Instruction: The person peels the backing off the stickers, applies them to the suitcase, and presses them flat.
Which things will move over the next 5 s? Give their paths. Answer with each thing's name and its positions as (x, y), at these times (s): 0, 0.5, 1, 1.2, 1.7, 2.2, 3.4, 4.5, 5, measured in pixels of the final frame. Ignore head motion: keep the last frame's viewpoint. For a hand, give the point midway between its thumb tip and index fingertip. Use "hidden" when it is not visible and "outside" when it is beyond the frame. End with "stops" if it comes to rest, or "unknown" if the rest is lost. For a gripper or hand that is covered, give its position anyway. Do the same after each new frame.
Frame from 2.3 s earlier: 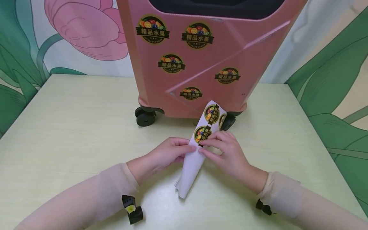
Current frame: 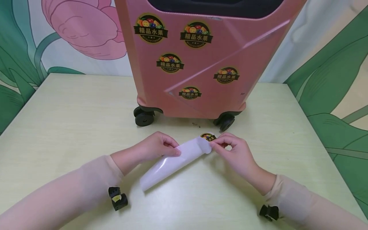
white sticker backing sheet: (177, 160) (178, 159) (180, 153) (181, 151) (184, 154) (187, 161) stops
round fruit sticker: (204, 145) (202, 147) (202, 146) (203, 145) (205, 142) (205, 138) (206, 132) (204, 128) (218, 110)
left hand: (180, 150) (178, 150) (181, 146) (182, 143) (186, 142) (196, 142) (198, 136) (194, 131) (193, 123)
right hand: (208, 143) (209, 143) (209, 142) (209, 141) (212, 138) (211, 135) (205, 135) (212, 130) (225, 114)

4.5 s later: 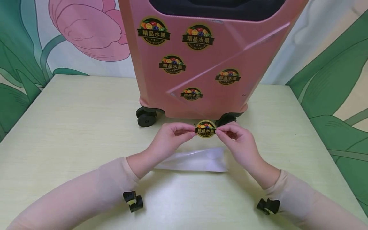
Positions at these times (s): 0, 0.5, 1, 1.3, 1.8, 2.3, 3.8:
round fruit sticker: (205, 129) (219, 111) (221, 101) (221, 100) stops
left hand: (195, 132) (195, 123) (200, 118) (201, 114) (202, 111) (207, 63) (214, 43)
right hand: (214, 131) (226, 115) (227, 107) (227, 105) (228, 104) (227, 104) (209, 119)

